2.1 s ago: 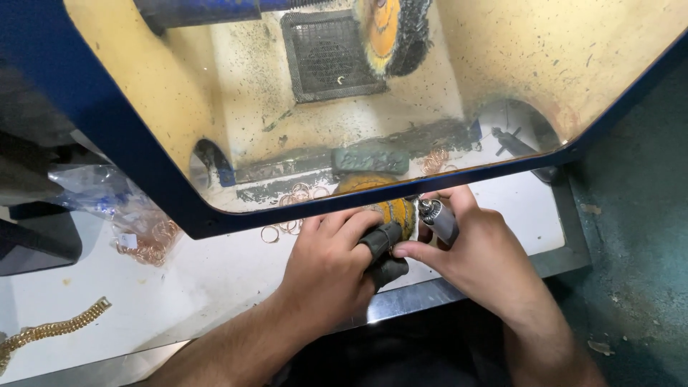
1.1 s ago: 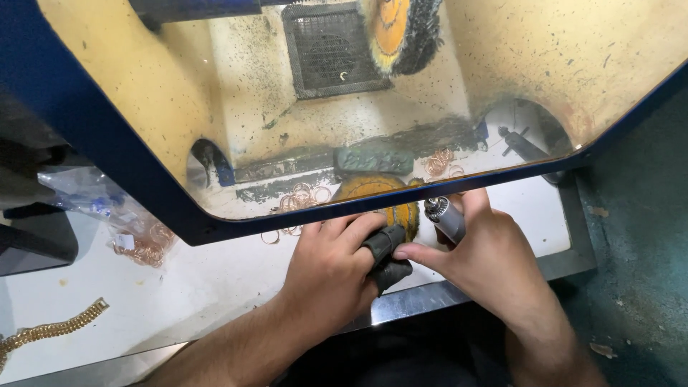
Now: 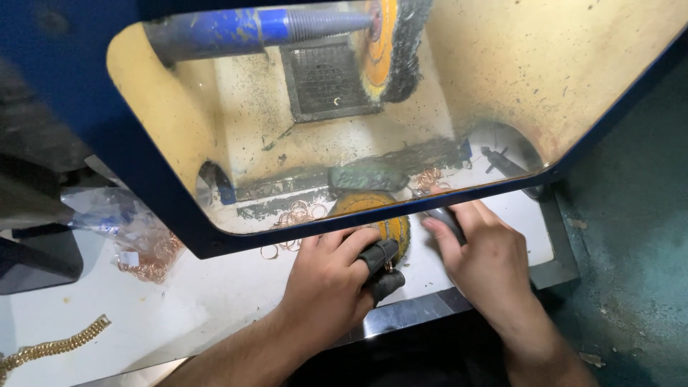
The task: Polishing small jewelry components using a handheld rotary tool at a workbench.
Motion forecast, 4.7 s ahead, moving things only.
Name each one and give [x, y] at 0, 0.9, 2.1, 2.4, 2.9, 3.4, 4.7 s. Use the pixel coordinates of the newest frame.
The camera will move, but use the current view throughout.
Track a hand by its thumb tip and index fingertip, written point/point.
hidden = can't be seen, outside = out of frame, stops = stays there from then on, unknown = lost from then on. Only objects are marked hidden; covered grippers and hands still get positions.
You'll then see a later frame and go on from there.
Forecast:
grey handheld rotary tool: [444, 220] [434, 263] stops
left hand: [394, 279]/[374, 260] [385, 272]/[380, 249] [396, 270]/[384, 249] stops
right hand: [430, 224]/[446, 210] [408, 272]/[422, 247] stops

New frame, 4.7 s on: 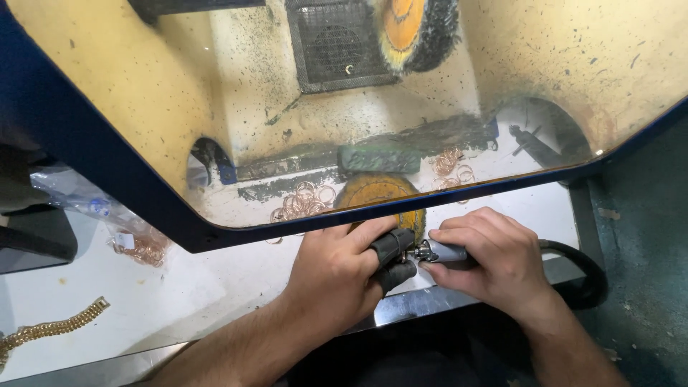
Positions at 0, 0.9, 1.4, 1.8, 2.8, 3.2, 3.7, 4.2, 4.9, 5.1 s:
left hand: [408, 261]/[398, 237] [384, 266]/[392, 242] [401, 258]/[403, 237] [401, 261]/[392, 241] [396, 262]/[390, 244] [404, 261]/[392, 242] [407, 263]/[390, 244] [398, 259]/[391, 243] [402, 258]/[395, 238] [412, 263]/[396, 241]

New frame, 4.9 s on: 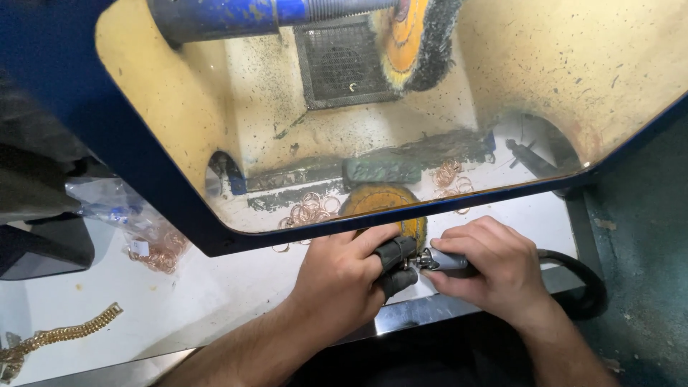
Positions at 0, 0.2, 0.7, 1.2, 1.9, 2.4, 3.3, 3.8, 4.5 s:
grey handheld rotary tool: [450, 261] [452, 263] [451, 261] [502, 239] [501, 241] [503, 238] [499, 191] [517, 195] [434, 225]
small rose-gold rings: [406, 263] [407, 265] [406, 265] [406, 265] [395, 258] [303, 239] hidden hidden hidden
left hand: [404, 266]/[398, 247] [413, 271]/[398, 250] [410, 269]/[398, 249] [401, 271]/[380, 265] [411, 267]/[398, 234] [330, 239]/[300, 205] [321, 239]/[308, 213] [327, 242]/[311, 218] [356, 302]/[366, 264]
right hand: [423, 270]/[437, 244] [425, 274]/[437, 248] [424, 271]/[436, 246] [473, 236]/[499, 221] [474, 239]/[498, 224] [476, 235]/[497, 219] [472, 192]/[477, 158] [494, 194]/[506, 163] [407, 256]/[431, 214]

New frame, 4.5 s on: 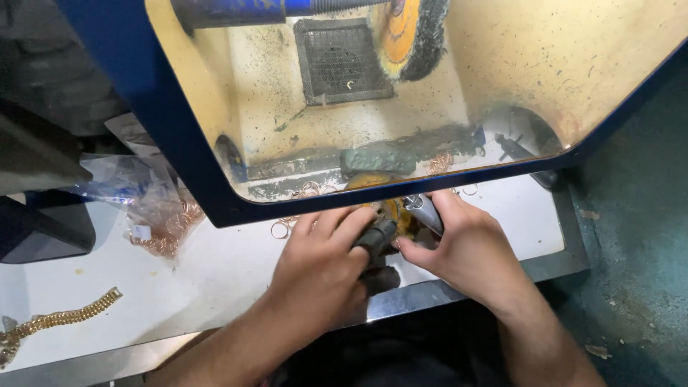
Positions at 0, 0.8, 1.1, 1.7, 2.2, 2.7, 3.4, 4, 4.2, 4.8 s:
grey handheld rotary tool: [428, 214] [443, 218] [449, 215] [511, 190] [489, 208] [437, 221] [454, 233] [458, 252] [448, 254] [439, 248]
small rose-gold ring: hidden hidden hidden hidden [453, 212] [437, 221] [414, 233] [413, 241] [405, 242] [402, 245]
left hand: [353, 285]/[363, 249] [403, 259]/[390, 230] [405, 258]/[395, 228] [389, 259]/[373, 252] [406, 263]/[381, 244] [382, 264]/[377, 246] [396, 259]/[377, 242] [371, 264]/[369, 254] [376, 257]/[368, 252] [370, 253]/[370, 251]
right hand: [402, 244]/[424, 203] [402, 249]/[429, 200] [406, 244]/[439, 208] [483, 193]/[509, 161] [456, 215]/[467, 198] [418, 235]/[429, 209] [425, 237]/[441, 208] [422, 248]/[446, 222] [412, 250]/[436, 226] [407, 253]/[426, 227]

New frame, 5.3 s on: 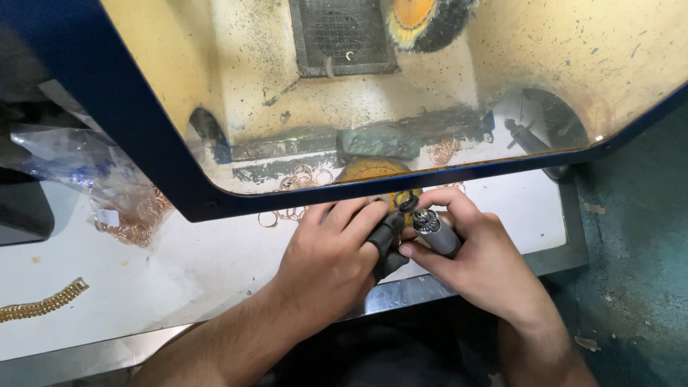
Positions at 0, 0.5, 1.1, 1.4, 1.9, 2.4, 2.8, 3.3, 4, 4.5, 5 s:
grey handheld rotary tool: [439, 233] [438, 229] [438, 232] [436, 238] [440, 234] [450, 217] [451, 216] [465, 213] [452, 194] [474, 223] [447, 238]
left hand: [376, 242]/[371, 242] [383, 242]/[373, 244] [362, 259]/[373, 233] [369, 260]/[372, 240] [375, 252]/[377, 237] [378, 254]/[367, 246] [400, 247]/[392, 220] [406, 253]/[385, 229] [410, 251]/[392, 226] [409, 249]/[400, 221] [403, 242]/[388, 224]
right hand: [404, 251]/[416, 210] [400, 246]/[417, 202] [412, 249]/[422, 205] [407, 247]/[430, 207] [403, 249]/[424, 205] [401, 242]/[436, 198] [401, 242]/[447, 208] [458, 226]/[469, 188] [433, 195]/[454, 172] [461, 228]/[477, 208] [426, 246]/[441, 220]

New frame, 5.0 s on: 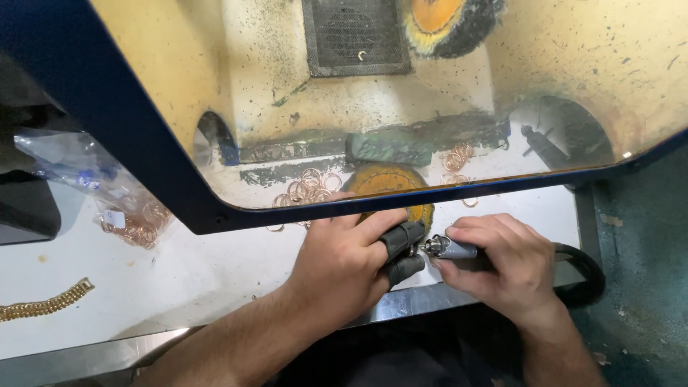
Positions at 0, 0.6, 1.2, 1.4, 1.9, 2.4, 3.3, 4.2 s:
left hand: [413, 254]/[398, 234] [412, 250]/[414, 231] [394, 253]/[413, 234] [398, 250]/[414, 232] [408, 248]/[412, 231] [399, 246]/[414, 233] [388, 256]/[403, 239] [416, 254]/[410, 236]

